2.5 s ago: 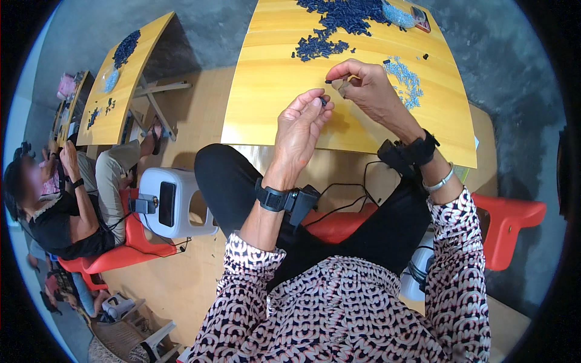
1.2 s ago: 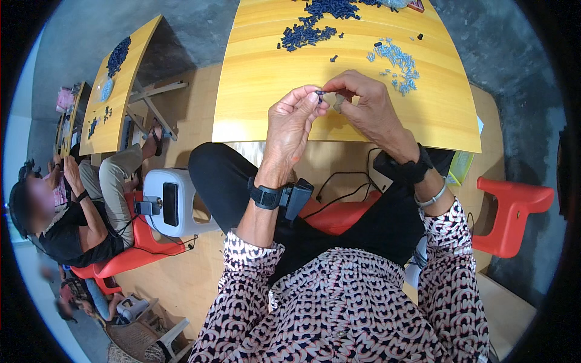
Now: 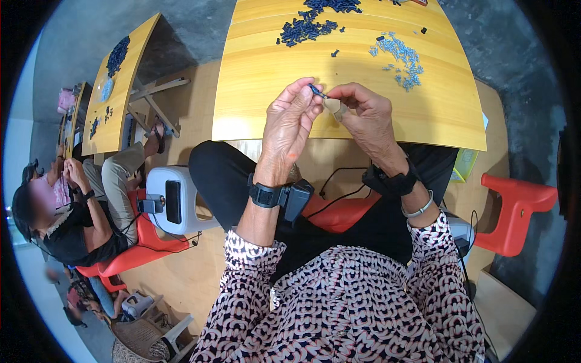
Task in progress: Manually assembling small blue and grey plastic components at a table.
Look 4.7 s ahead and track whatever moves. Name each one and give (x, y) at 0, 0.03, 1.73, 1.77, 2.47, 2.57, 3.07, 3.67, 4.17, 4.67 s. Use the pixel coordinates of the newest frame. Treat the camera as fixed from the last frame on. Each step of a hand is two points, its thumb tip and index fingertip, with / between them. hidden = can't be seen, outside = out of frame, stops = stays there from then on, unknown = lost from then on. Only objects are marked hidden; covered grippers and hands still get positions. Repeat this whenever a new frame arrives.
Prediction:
dark blue plastic housing: (314, 89) (314, 89) (321, 94) (321, 94) (324, 95) (323, 95) (326, 101) (334, 100) (337, 100) (337, 104)
small dark blue plastic plug: (322, 95) (323, 95) (325, 99) (326, 100) (329, 100) (328, 101) (329, 107) hidden hidden hidden
left hand: (306, 89)/(312, 79) (306, 89)/(312, 79) (312, 93)/(317, 85) (313, 94)/(319, 86) (316, 95)/(323, 87) (316, 96)/(323, 88) (318, 97)/(324, 82) (329, 106)/(333, 83) (344, 121)/(339, 86) (340, 126)/(336, 90)

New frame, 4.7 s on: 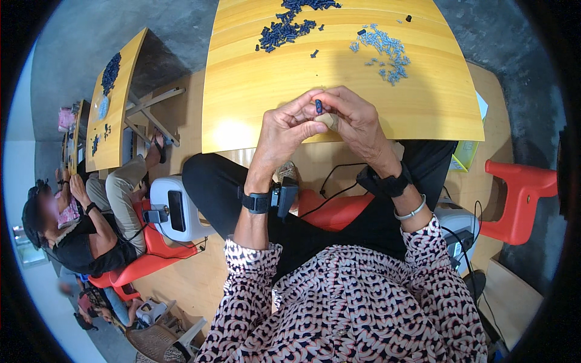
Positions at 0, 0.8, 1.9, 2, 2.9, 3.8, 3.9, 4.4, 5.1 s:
dark blue plastic housing: (319, 106) (321, 111) (325, 114) (325, 114) (326, 101) (505, 105) hidden hidden hidden
left hand: (324, 127)/(317, 91) (322, 130)/(318, 97) (323, 133)/(322, 100) (325, 132)/(323, 101) (329, 119)/(320, 87) (309, 105)/(309, 87) (310, 105)/(309, 88) (309, 103)/(313, 90) (299, 101)/(304, 89)
right hand: (325, 113)/(319, 98) (327, 117)/(321, 101) (335, 124)/(324, 105) (332, 123)/(324, 105) (330, 113)/(325, 93) (503, 110)/(505, 103) (504, 114)/(507, 109) (472, 57)/(468, 46) (333, 19)/(330, 18)

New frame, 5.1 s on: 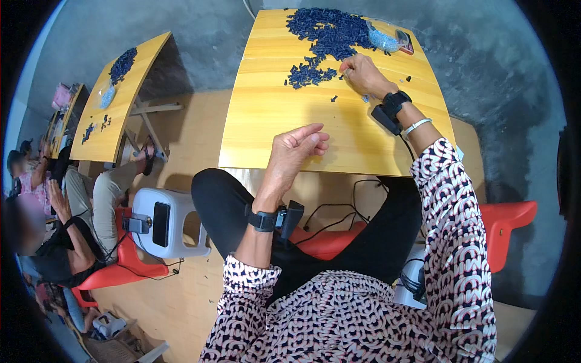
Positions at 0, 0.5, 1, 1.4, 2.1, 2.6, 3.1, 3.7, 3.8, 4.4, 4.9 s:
dark blue plastic housing: (375, 88) (375, 88) (370, 84) (364, 81) (319, 119) (319, 123) (321, 125) (319, 125) (319, 126) (315, 126) (313, 128)
left hand: (318, 136)/(321, 126) (320, 136)/(324, 128) (320, 136)/(325, 128) (317, 133)/(321, 124) (314, 125)/(315, 113) (312, 125)/(318, 117) (308, 126)/(316, 119) (306, 126)/(313, 122) (305, 126)/(313, 123) stops
right hand: (349, 71)/(346, 70) (379, 76)/(377, 76) (375, 81)/(372, 79) (374, 82)/(371, 81) (326, 120)/(324, 109) (330, 128)/(324, 111) (339, 139)/(335, 131) (341, 149)/(338, 142) (345, 151)/(343, 144) (411, 115)/(406, 111) (401, 110)/(397, 108)

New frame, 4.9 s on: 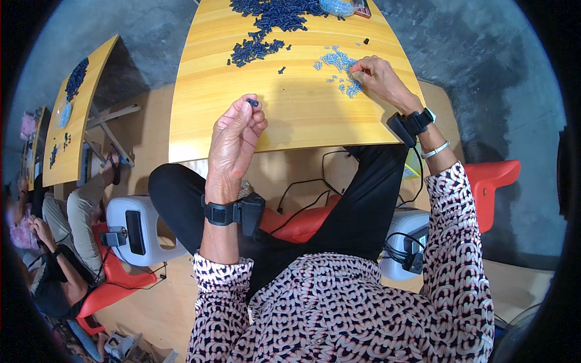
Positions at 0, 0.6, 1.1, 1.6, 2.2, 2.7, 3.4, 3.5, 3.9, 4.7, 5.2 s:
dark blue plastic housing: (252, 103) (249, 101) (250, 103) (250, 102) (252, 102) (259, 101) (265, 102) stops
small grey insert: hidden hidden hidden (346, 73) (343, 68) (337, 59) (321, 73) (315, 75) (299, 86) (271, 99) (274, 102)
left hand: (245, 103)/(255, 98) (242, 103)/(251, 97) (243, 104)/(253, 99) (242, 103)/(252, 98) (244, 103)/(255, 97) (250, 102)/(262, 96) (258, 103)/(267, 97) (258, 103)/(268, 96) (261, 103)/(272, 96) (257, 100)/(267, 93) (261, 103)/(268, 95)
right hand: (362, 73)/(357, 72) (359, 72)/(355, 71) (357, 71)/(354, 71) (353, 74)/(352, 72) (351, 70)/(347, 69) (341, 60)/(332, 52) (325, 70)/(317, 57) (319, 75)/(313, 59) (309, 87)/(300, 69) (285, 98)/(278, 82) (288, 100)/(279, 83)

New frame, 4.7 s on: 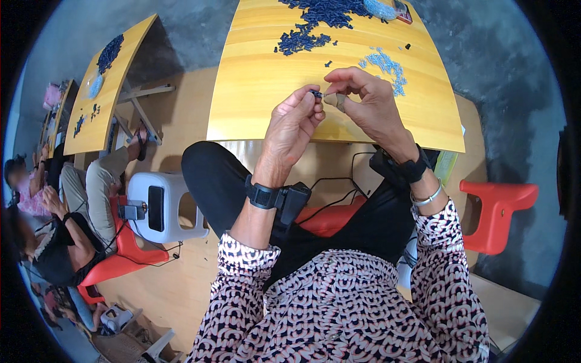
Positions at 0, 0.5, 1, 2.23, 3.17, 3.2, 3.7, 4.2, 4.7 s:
dark blue plastic housing: (316, 93) (318, 95) (319, 99) (316, 95) (318, 97) (317, 97) (317, 96) (305, 91) (300, 93)
left hand: (308, 93)/(318, 88) (312, 97)/(319, 91) (314, 100)/(322, 96) (311, 97)/(319, 91) (316, 100)/(323, 95) (314, 99)/(321, 94) (312, 97)/(318, 91) (300, 92)/(308, 89) (294, 92)/(304, 90)
right hand: (336, 96)/(331, 79) (339, 98)/(332, 80) (336, 102)/(333, 85) (331, 99)/(325, 94) (330, 99)/(324, 97) (329, 98)/(322, 96) (328, 99)/(322, 95) (351, 59)/(350, 58) (319, 46)/(319, 47)

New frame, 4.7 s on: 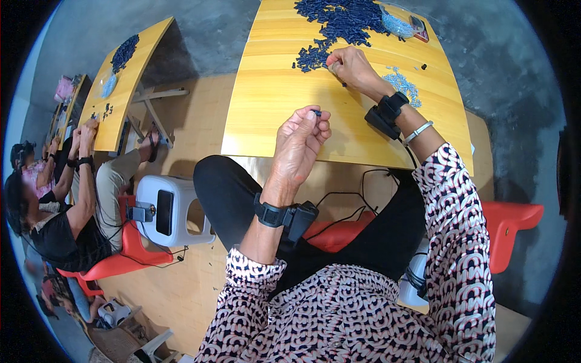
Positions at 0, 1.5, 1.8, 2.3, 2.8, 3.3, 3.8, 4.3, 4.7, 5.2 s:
dark blue plastic housing: (316, 113) (314, 107) (318, 109) (317, 109) (320, 110) (324, 111) (324, 112) (326, 113) (328, 116) (331, 116)
small dark blue plastic plug: (328, 65) (333, 108) (336, 108) (344, 107) (339, 119) stops
left hand: (310, 111)/(319, 109) (309, 109)/(315, 105) (313, 110)/(320, 107) (310, 109)/(318, 106) (315, 110)/(322, 107) (319, 111)/(325, 108) (318, 112)/(327, 110) (321, 112)/(329, 110) (324, 113)/(332, 112) (326, 113)/(334, 113)
right hand: (335, 65)/(334, 65) (342, 109)/(335, 97) (347, 111)/(336, 104) (345, 112)/(344, 107) (345, 129)/(341, 115) (345, 127)/(340, 116) (350, 127)/(342, 117) (347, 130)/(342, 119) stops

